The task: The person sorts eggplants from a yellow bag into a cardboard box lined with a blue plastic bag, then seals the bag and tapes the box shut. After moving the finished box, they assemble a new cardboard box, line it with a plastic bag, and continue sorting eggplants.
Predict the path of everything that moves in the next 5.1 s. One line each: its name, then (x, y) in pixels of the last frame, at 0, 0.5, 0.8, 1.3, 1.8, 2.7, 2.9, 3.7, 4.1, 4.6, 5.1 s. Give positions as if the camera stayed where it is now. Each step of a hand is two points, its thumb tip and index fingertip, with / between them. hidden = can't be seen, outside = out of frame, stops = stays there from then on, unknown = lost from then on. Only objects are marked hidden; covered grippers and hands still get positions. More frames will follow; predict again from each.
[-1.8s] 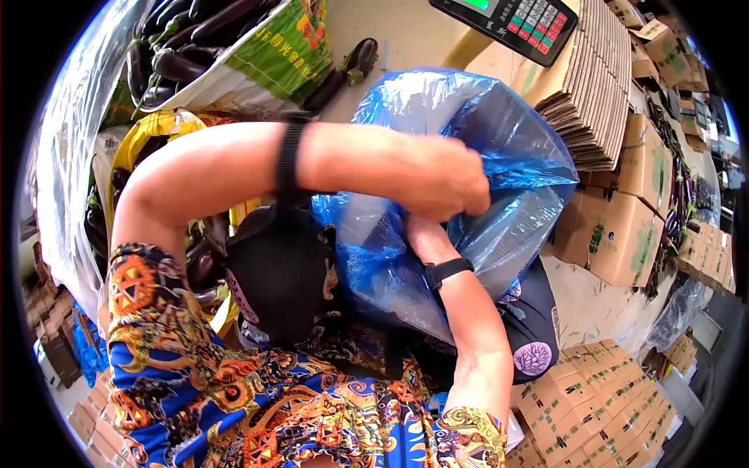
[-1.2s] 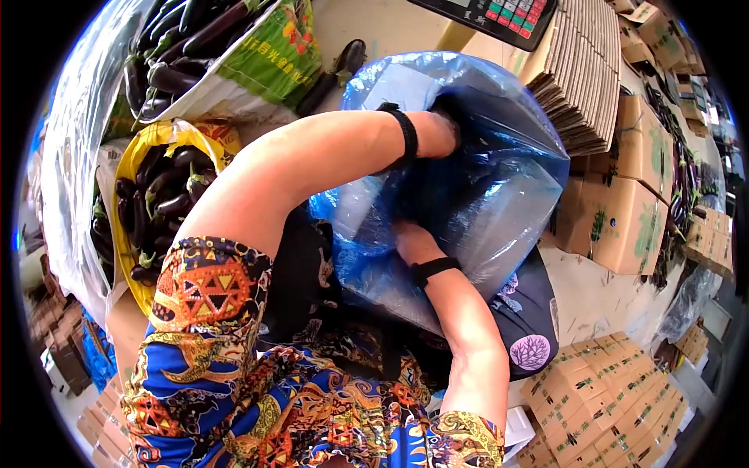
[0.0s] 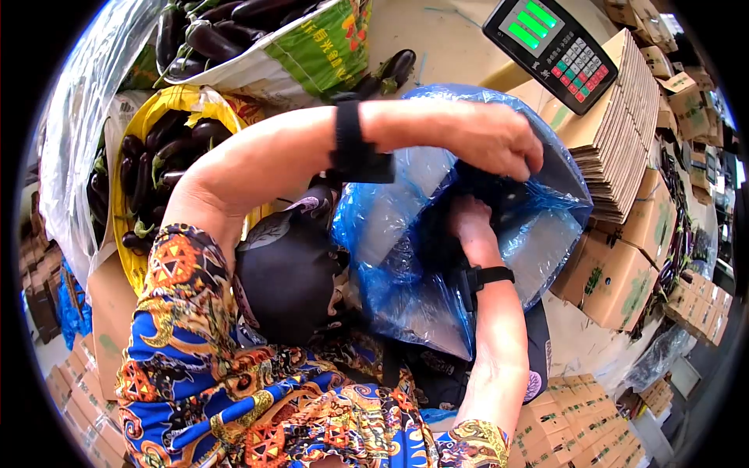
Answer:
blue plastic liner bag: (462, 216) (465, 199) (474, 188) (475, 184) (468, 186) (415, 198) stops
purple eggplant: hidden (205, 198) (205, 198) (205, 198) (221, 187) (417, 144) (503, 189) hidden hidden hidden hidden
purple eggplant: hidden hidden hidden hidden hidden hidden hidden (249, 179) (213, 197) (168, 156) (168, 156)
purple eggplant: hidden hidden hidden hidden hidden hidden hidden hidden hidden (167, 142) (165, 178)
left hand: (523, 177)/(537, 170) (411, 145)/(428, 104) (170, 123)/(192, 100) (183, 221)/(193, 212) (233, 219)/(209, 186) (339, 141)/(397, 72) (225, 114)/(275, 93) (236, 184)/(235, 158) (204, 223)/(189, 207) (184, 146)/(177, 120) (154, 169)/(171, 174)
right hand: (449, 211)/(453, 208) (391, 235)/(391, 225) (397, 238)/(398, 227) (410, 237)/(413, 227) (435, 237)/(438, 230) (436, 69)/(400, 63) (522, 149)/(496, 133) (447, 213)/(439, 215) (451, 218)/(444, 221) stops

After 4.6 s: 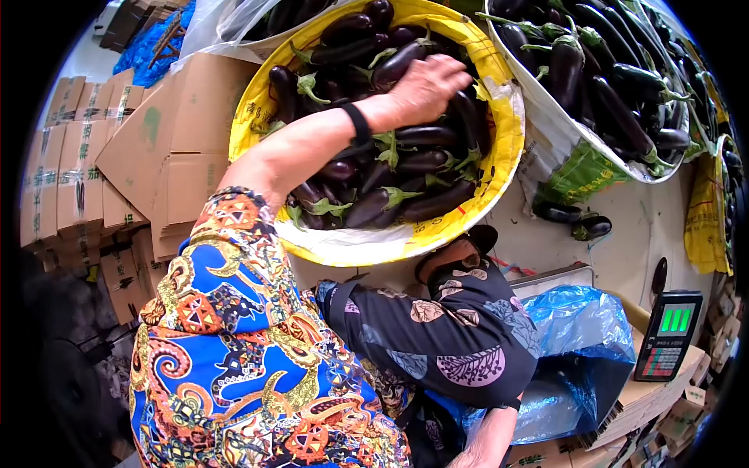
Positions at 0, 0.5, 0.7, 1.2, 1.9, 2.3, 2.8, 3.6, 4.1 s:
purple eggplant: (440, 73) (412, 101) (436, 122) (601, 369) hidden hidden hidden hidden hidden
curved purple eggplant: (469, 119) hidden hidden hidden (433, 185) (421, 160) (486, 187) (530, 384) (505, 365)
left hand: (447, 94)/(472, 74) (418, 83)/(415, 102) (430, 97)/(449, 111) (605, 335)/(619, 317) (434, 175)/(447, 173) (420, 123)/(456, 154) (486, 135)/(529, 175) (580, 329)/(577, 319) (524, 276)/(521, 264)
right hand: (519, 347)/(512, 345) (516, 348)/(509, 347) (530, 349)/(525, 349) (630, 388)/(631, 355) (533, 351)/(535, 348) (514, 355)/(512, 352) (533, 348)/(532, 352) (540, 368)/(540, 369) (511, 348)/(511, 350)

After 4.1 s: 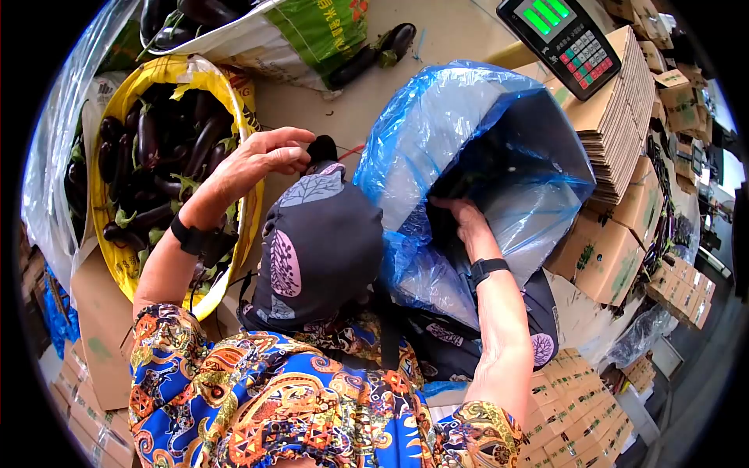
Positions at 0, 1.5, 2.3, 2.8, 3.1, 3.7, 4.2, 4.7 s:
curved purple eggplant: (445, 216) (442, 182) hidden hidden hidden hidden hidden hidden
long purple eggplant: (215, 238) (215, 238) (215, 238) (215, 238) (215, 238) (215, 238) (187, 234) (108, 214)
left hand: (301, 150)/(311, 142) (504, 156)/(511, 141) (465, 167)/(457, 162) (438, 180)/(442, 175) (441, 181)/(439, 176) (210, 178)/(214, 153) (181, 221)/(172, 194) (132, 221)/(97, 175)
right hand: (431, 199)/(444, 198) (451, 200)/(448, 190) (440, 219)/(427, 207) (453, 222)/(442, 212) (430, 197)/(426, 187) (421, 195)/(423, 179) (428, 187)/(421, 186) (445, 175)/(441, 168)

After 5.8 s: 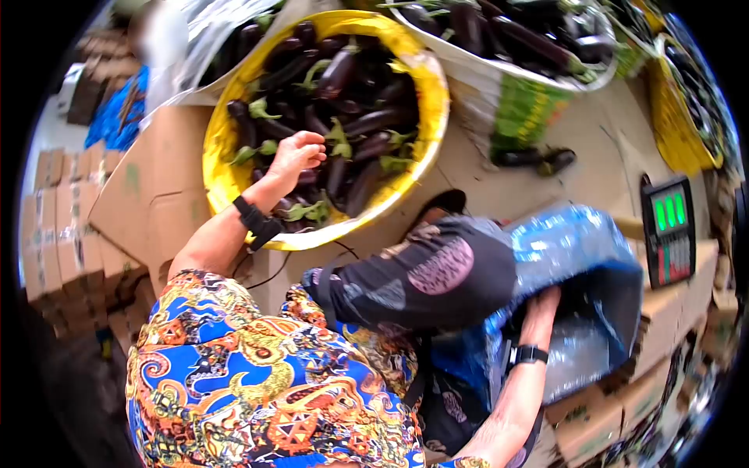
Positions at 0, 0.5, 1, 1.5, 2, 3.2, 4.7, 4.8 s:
long purple eggplant: (378, 121) (378, 121) (381, 122) (378, 123) (507, 162) (554, 316) hidden hidden
long-stemmed purple eggplant: (337, 181) (337, 181) (337, 181) hidden hidden hidden (371, 135) (395, 135)
left hand: (319, 146)/(323, 141) (348, 168)/(340, 150) (356, 139)/(351, 117) (329, 128)/(362, 157) (436, 193)/(465, 173) (541, 206)/(545, 201) (343, 138)/(361, 108) (360, 142)/(379, 104)
right hand: (549, 272)/(544, 261) (552, 269)/(550, 264) (553, 267)/(551, 263) (552, 266)/(553, 262) (581, 281)/(575, 278) (570, 310)/(559, 308) (557, 306)/(554, 299) (554, 310)/(551, 300)

